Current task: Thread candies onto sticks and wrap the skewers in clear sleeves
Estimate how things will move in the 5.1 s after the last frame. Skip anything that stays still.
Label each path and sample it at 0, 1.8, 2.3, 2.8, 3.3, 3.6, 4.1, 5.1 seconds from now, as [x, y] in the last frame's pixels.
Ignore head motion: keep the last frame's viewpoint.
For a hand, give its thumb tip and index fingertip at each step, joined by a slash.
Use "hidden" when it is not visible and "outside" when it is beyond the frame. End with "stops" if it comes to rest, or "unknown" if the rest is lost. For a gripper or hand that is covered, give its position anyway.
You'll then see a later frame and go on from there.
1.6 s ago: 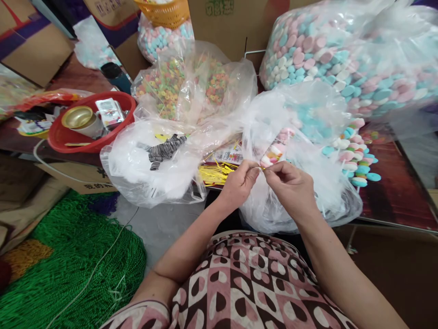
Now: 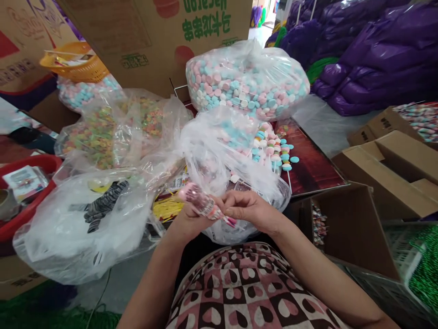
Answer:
clear printed candy sleeve: hidden [181, 172] [233, 194] [239, 187] [243, 191] [242, 189] [230, 185] [235, 197]
blue and multicolored candy skewer: [285, 155] [285, 155] [285, 155] [285, 155] [285, 155] [284, 154] [300, 150] [272, 201]
left hand: [223, 216]/[219, 217] [179, 175]/[182, 177] [229, 194]/[227, 191] [238, 195]/[232, 209] [236, 191]/[229, 206] [235, 191]/[233, 200] [219, 184]/[222, 190] [219, 192]/[226, 197]
right hand: [225, 214]/[229, 218] [278, 202]/[278, 197] [233, 189]/[235, 191] [244, 191]/[249, 202] [289, 174]/[286, 176] [290, 175]/[289, 178] [306, 174]/[303, 176] [300, 205]/[296, 208]

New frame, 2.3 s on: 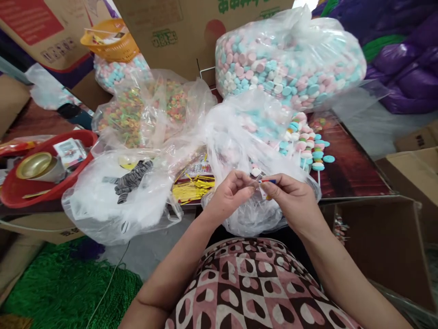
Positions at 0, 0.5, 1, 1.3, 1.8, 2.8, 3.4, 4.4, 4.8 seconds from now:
clear printed candy sleeve: [259, 186] [265, 180] [268, 184] [267, 182] [255, 176] [261, 189] [273, 192] [264, 194] [266, 191]
blue and multicolored candy skewer: [318, 154] [318, 154] [318, 154] [317, 150] [340, 147] [300, 200] [308, 165] [265, 177] [268, 169]
left hand: [256, 185]/[252, 182] [264, 188]/[254, 202] [262, 183]/[251, 198] [260, 183]/[255, 193] [245, 174]/[245, 180] [245, 182]/[249, 188] [261, 188]/[263, 191] [259, 195]/[255, 198] [259, 190]/[255, 199]
right hand: [261, 181]/[261, 183] [273, 185]/[274, 197] [324, 173]/[318, 175] [321, 175]/[319, 178] [344, 175]/[339, 177] [338, 209]/[331, 211] [325, 198]/[316, 195] [283, 196]/[279, 201] [286, 194]/[281, 199]

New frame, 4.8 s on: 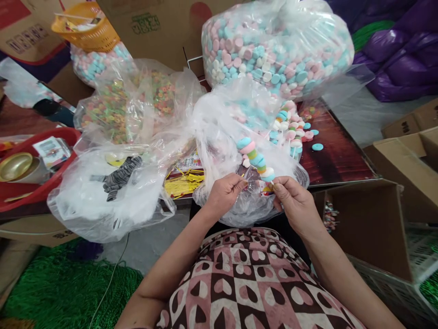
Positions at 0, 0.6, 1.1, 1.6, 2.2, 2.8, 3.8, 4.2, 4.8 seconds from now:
clear printed candy sleeve: [255, 181] [242, 175] [248, 180] [249, 181] [255, 183] [253, 188] [230, 146] [238, 141] [233, 127]
blue and multicolored candy skewer: [256, 160] [290, 184] [287, 190] [288, 192] [287, 193] [283, 195] [267, 181] [268, 177] [255, 177]
left hand: [248, 181]/[245, 190] [223, 169]/[227, 177] [231, 174]/[233, 182] [232, 173]/[232, 182] [239, 173]/[235, 182] [239, 176]/[237, 179] [243, 175]/[252, 159] [260, 163]/[262, 158] [243, 142]/[257, 126]
right hand: [273, 182]/[270, 188] [313, 199]/[304, 201] [319, 203]/[315, 204] [323, 202]/[318, 203] [323, 202]/[317, 202] [316, 200]/[311, 201] [293, 196]/[286, 202] [288, 196]/[282, 200] [274, 195]/[268, 198]

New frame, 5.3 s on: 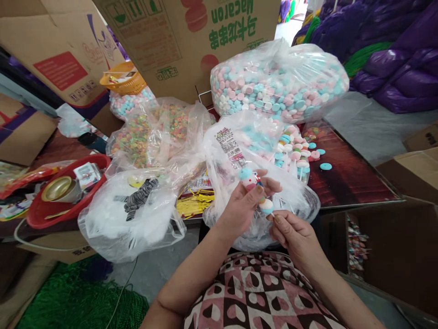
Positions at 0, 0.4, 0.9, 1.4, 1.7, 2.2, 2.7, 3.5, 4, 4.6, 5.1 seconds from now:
clear printed candy sleeve: [235, 155] [218, 169] [223, 176] [226, 174] [229, 173] [233, 171] [233, 183] [225, 180] [230, 177] [230, 179] [233, 188]
blue and multicolored candy skewer: [257, 191] [254, 196] [254, 199] [253, 200] [252, 195] [254, 191] [251, 198] [247, 197] stops
left hand: [259, 182]/[263, 175] [233, 168]/[235, 155] [236, 171]/[246, 175] [244, 175]/[248, 174] [257, 185]/[259, 183] [247, 185]/[247, 170] [242, 179]/[244, 173] [222, 169]/[227, 171] [242, 177]/[239, 174] [245, 181]/[245, 181] [233, 177]/[238, 173]
right hand: [276, 215]/[268, 219] [273, 217]/[269, 217] [276, 219]/[270, 225] [268, 221]/[264, 216] [267, 218]/[262, 212] [273, 219]/[267, 216] [272, 218]/[267, 223] [267, 219]/[263, 229] [268, 220]/[263, 223] [262, 217]/[259, 215] [266, 215]/[264, 220]

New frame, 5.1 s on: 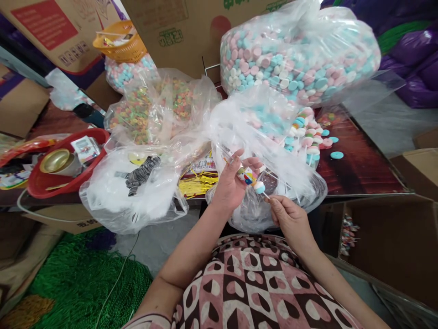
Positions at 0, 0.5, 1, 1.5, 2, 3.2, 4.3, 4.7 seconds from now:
clear printed candy sleeve: [240, 168] [240, 164] [237, 170] [244, 169] [239, 165] [244, 167] [257, 158] [263, 165]
blue and multicolored candy skewer: [251, 178] [250, 178] [249, 180] [250, 180] [250, 175] [255, 181] [260, 170] [262, 175]
left hand: [242, 155]/[246, 153] [257, 166]/[265, 171] [243, 157]/[246, 158] [254, 165]/[260, 176] [238, 154]/[243, 153] [257, 170]/[261, 168] [271, 186]/[272, 180] [267, 190]/[268, 186]
right hand: [271, 198]/[267, 203] [269, 197]/[262, 204] [262, 199]/[260, 204] [253, 194]/[259, 210] [266, 197]/[260, 194] [266, 195]/[261, 198] [270, 195]/[262, 196] [278, 181]/[273, 177]

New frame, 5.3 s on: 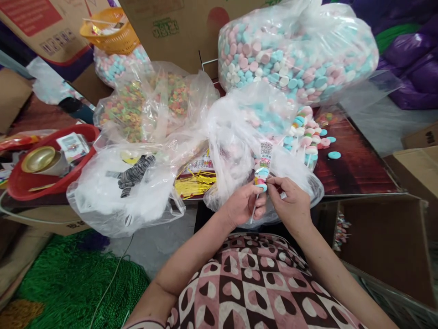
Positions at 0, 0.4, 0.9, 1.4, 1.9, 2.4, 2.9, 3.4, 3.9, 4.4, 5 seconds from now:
clear printed candy sleeve: [263, 165] [264, 164] [264, 163] [267, 165] [265, 166] [267, 165] [272, 167] [277, 168] [271, 164] [269, 162] [271, 166]
blue and multicolored candy skewer: [261, 176] [261, 174] [262, 174] [264, 175] [264, 175] [265, 173] [269, 173] [273, 174] [269, 170] [266, 171] [268, 174]
left hand: [265, 189]/[264, 191] [266, 185]/[262, 188] [270, 187]/[269, 184] [266, 191]/[266, 173] [266, 189]/[266, 173] [265, 185]/[265, 174] [268, 188]/[269, 184] [271, 184]/[272, 180] [267, 180]/[267, 182] [264, 179]/[264, 187] [270, 188]/[267, 187]
right hand: [269, 183]/[265, 183] [269, 186]/[266, 187] [268, 184]/[262, 183] [268, 184]/[264, 185] [266, 184]/[264, 185] [269, 187]/[268, 190] [270, 186]/[271, 190] [271, 190]/[273, 194] [272, 186]/[271, 186] [272, 181]/[270, 178] [274, 182]/[271, 184]

